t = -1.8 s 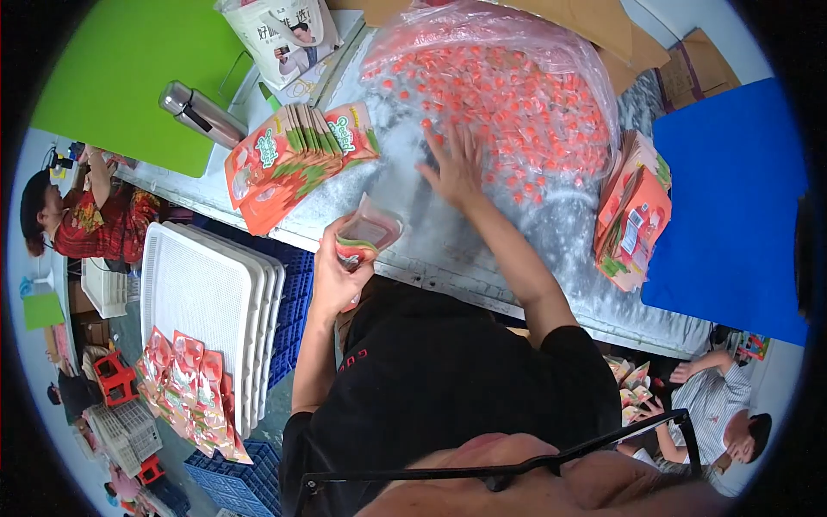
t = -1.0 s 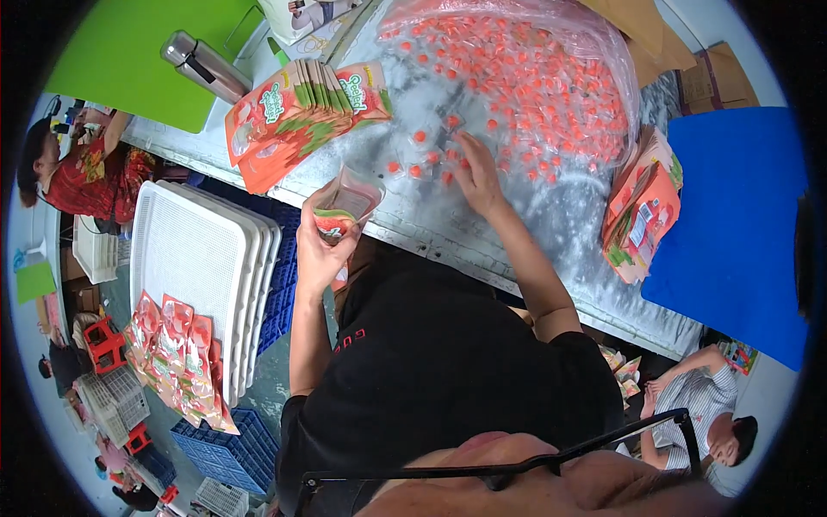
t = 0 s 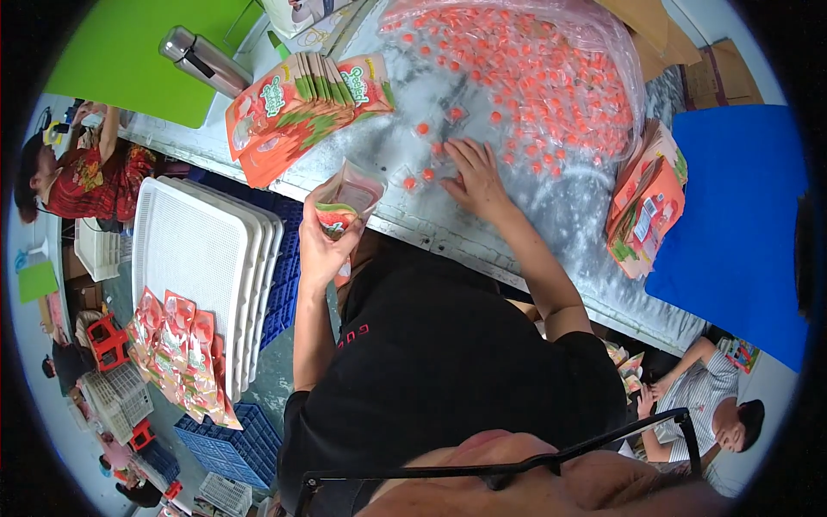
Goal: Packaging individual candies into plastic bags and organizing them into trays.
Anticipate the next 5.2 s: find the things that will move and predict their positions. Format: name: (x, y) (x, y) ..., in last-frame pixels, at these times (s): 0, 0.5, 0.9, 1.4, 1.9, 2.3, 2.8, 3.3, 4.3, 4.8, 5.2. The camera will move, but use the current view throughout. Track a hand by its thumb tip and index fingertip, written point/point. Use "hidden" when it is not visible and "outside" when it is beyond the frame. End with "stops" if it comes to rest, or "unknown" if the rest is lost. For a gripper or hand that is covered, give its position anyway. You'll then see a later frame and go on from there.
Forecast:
red Peeled Fudge pouch: (346, 204) (349, 199) (352, 194) (366, 197) (386, 180) (369, 180) (351, 183) (334, 187) (334, 185) (374, 178) (387, 172)
handful of wrapped red candies: (433, 171) (412, 183) (417, 186) (415, 174) (419, 171) hidden hidden hidden hidden hidden hidden
handful of wrapped red candies: hidden hidden hidden hidden hidden hidden (433, 129) (405, 137) (395, 151) (449, 138) (413, 162)
left hand: (355, 223)/(333, 184) (355, 223)/(334, 180) (360, 216)/(342, 176) (388, 218)/(380, 172) (397, 206)/(377, 161) (376, 196)/(352, 157) (362, 209)/(333, 167) (349, 207)/(312, 171) (344, 206)/(311, 171) (388, 204)/(356, 162) (401, 200)/(377, 155)
right hand: (444, 182)/(447, 144) (405, 193)/(401, 167) (416, 193)/(413, 187) (400, 174)/(404, 173) (434, 140)/(418, 145) (445, 120)/(453, 105) (470, 122)/(461, 107) (422, 150)/(421, 118) (387, 174)/(378, 154) (438, 120)/(438, 122) (433, 119)/(416, 115)

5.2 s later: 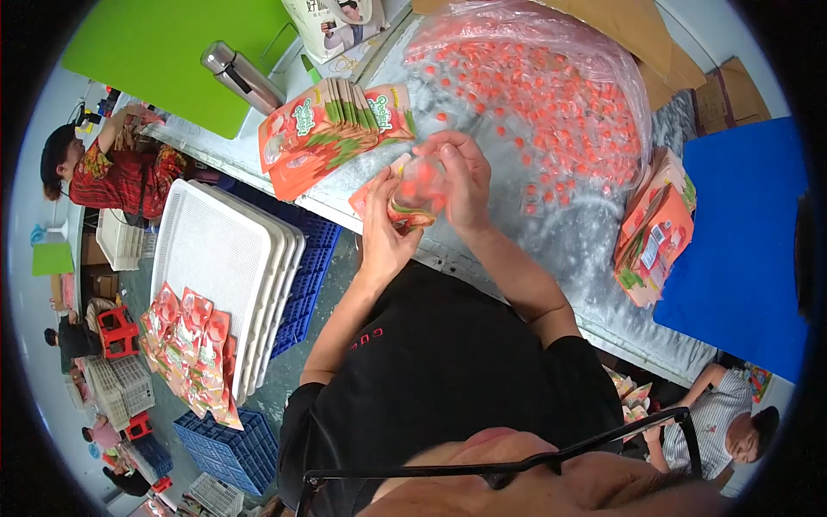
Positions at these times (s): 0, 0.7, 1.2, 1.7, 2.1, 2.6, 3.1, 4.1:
red Peeled Fudge pouch: (404, 194) (384, 198) (372, 201) (372, 200) (370, 202) (370, 202) (370, 203) (428, 206)
handful of wrapped red candies: hidden (524, 176) (494, 193) (494, 192) (489, 196) (504, 203) (500, 203) (532, 196)
left hand: (417, 221)/(396, 178) (404, 213)/(367, 180) (391, 217)/(355, 186) (391, 217)/(354, 186) (388, 218)/(352, 187) (388, 219)/(352, 187) (388, 220)/(354, 188) (431, 235)/(412, 185)
right hand: (446, 146)/(431, 141) (497, 185)/(507, 158) (513, 196)/(511, 175) (512, 197)/(502, 173) (500, 186)/(485, 167) (532, 218)/(538, 181) (506, 210)/(518, 174) (534, 178)/(531, 182)

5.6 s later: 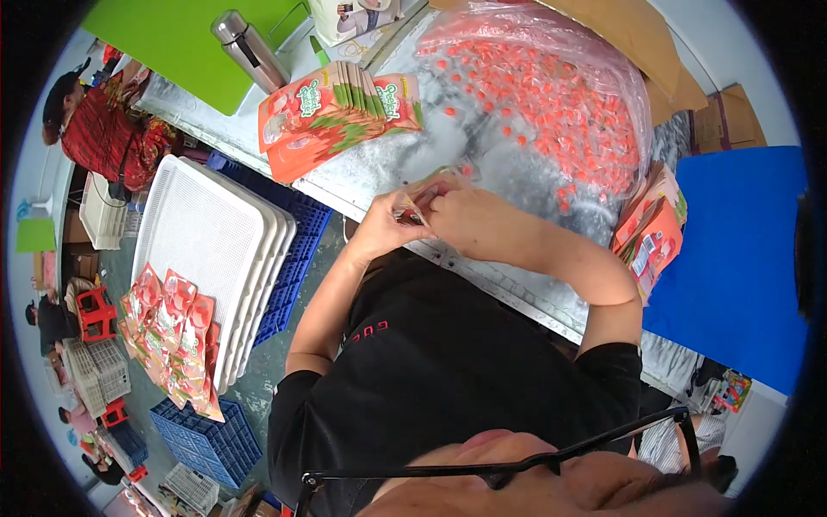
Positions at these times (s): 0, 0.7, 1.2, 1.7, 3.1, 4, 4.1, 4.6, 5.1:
red Peeled Fudge pouch: (420, 202) (414, 205) (416, 208) (418, 224) (411, 198) (403, 218) (399, 218) (309, 216) (150, 295)
left hand: (434, 233)/(434, 187) (423, 220)/(423, 193) (407, 210)/(409, 197) (393, 200)/(407, 205) (446, 230)/(424, 181) (378, 189)/(390, 187) (375, 188)/(388, 184) (275, 207)/(290, 197) (175, 265)/(153, 280)
right hand: (448, 237)/(435, 220) (439, 226)/(428, 222) (455, 196)/(449, 183) (446, 189)/(439, 184) (433, 172)/(427, 167) (431, 180)/(424, 176) (430, 178)/(426, 174) (343, 169)/(330, 159) (411, 182)/(407, 183)

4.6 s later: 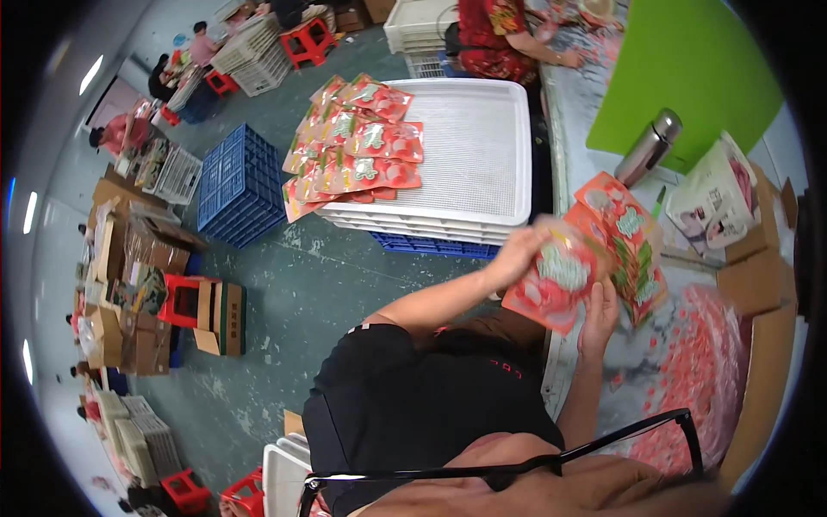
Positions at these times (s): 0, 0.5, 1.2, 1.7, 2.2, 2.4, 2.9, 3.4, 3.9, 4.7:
red Peeled Fudge pouch: (558, 274) (396, 112) (407, 108) stops
red Peeled Fudge pouch: (612, 209) (612, 209) (612, 209) (610, 204) (610, 208) (614, 215) (612, 213) (604, 278) (578, 350) (556, 322)
left hand: (547, 234)/(555, 242) (429, 129)/(405, 108) (547, 197)/(548, 182) (633, 239)/(623, 239) (623, 248)/(613, 243) (616, 258)/(609, 248) (620, 252)/(615, 248) (606, 310)/(598, 307) (583, 369)/(592, 352) (554, 331)/(578, 315)
right hand: (598, 285)/(598, 268) (590, 336)/(585, 333) (594, 354)/(618, 343) (629, 344)/(652, 338) (631, 356)/(648, 353) (623, 342)/(644, 334) (612, 320)/(633, 307) (584, 329)/(593, 329) (555, 350)/(563, 342) (645, 331)/(668, 334)

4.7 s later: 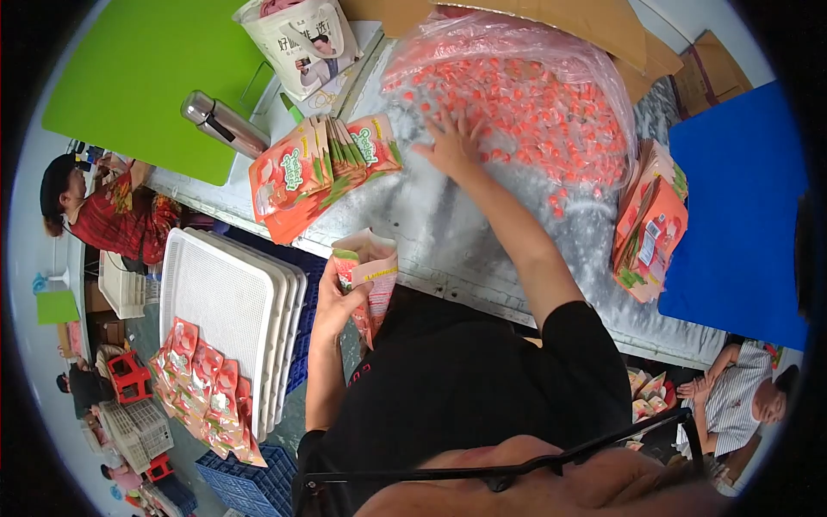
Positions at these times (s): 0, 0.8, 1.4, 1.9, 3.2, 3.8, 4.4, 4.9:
red Peeled Fudge pouch: (366, 274) (365, 268) (363, 263) (384, 245) (363, 231) (379, 221) (370, 232) (366, 242)
handful of wrapped red candies: (448, 125) (466, 202) (450, 209) (455, 219) hidden hidden hidden hidden
handful of wrapped red candies: hidden hidden hidden hidden hidden (483, 174) (469, 207) (468, 209)
left hand: (367, 285)/(359, 252) (366, 282)/(356, 251) (367, 278)/(354, 249) (382, 271)/(366, 234) (386, 249)/(356, 224) (394, 234)/(367, 199) (386, 258)/(357, 225) (383, 261)/(352, 230)
right hand: (418, 146)/(430, 116) (496, 189)/(495, 169) (436, 223)/(433, 185) (440, 220)/(441, 212) (445, 160)/(454, 140) (454, 192)/(461, 167) (505, 202)/(508, 182) (462, 234)/(474, 202)

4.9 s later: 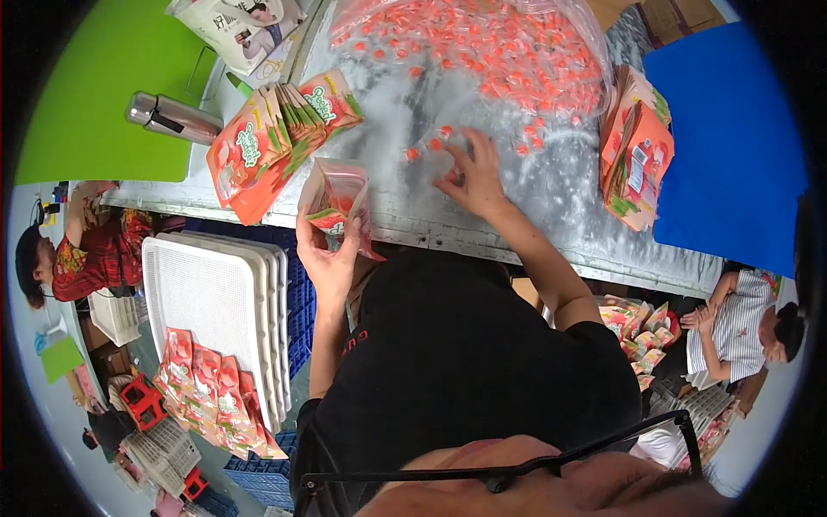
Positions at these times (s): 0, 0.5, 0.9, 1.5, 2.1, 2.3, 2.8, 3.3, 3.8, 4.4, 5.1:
red Peeled Fudge pouch: (336, 203) (360, 191) (388, 192) (397, 171) (355, 178) (351, 183) (337, 187) (340, 187) (376, 181) (392, 164) (364, 187)
handful of wrapped red candies: (441, 151) (430, 158) (465, 142) (422, 149) hidden hidden hidden hidden hidden hidden hidden
handful of wrapped red candies: hidden hidden hidden hidden (458, 100) (455, 141) (439, 158) (433, 163) (448, 150) (409, 150) hidden
left hand: (357, 220)/(318, 193) (382, 217)/(341, 180) (404, 221)/(363, 175) (409, 205)/(385, 153) (380, 199)/(335, 169) (375, 203)/(328, 173) (363, 207)/(315, 181) (364, 207)/(319, 182) (390, 206)/(350, 170) (407, 200)/(371, 151) (388, 213)/(324, 165)
right hand: (438, 179)/(445, 143) (422, 165)/(418, 153) (461, 113)/(454, 108) (433, 126)/(422, 114) (440, 124)/(446, 96) (475, 131)/(478, 104) (461, 155)/(451, 131) (429, 173)/(423, 147) (433, 148)/(437, 148) (426, 106)/(400, 103) (399, 206)/(389, 196)

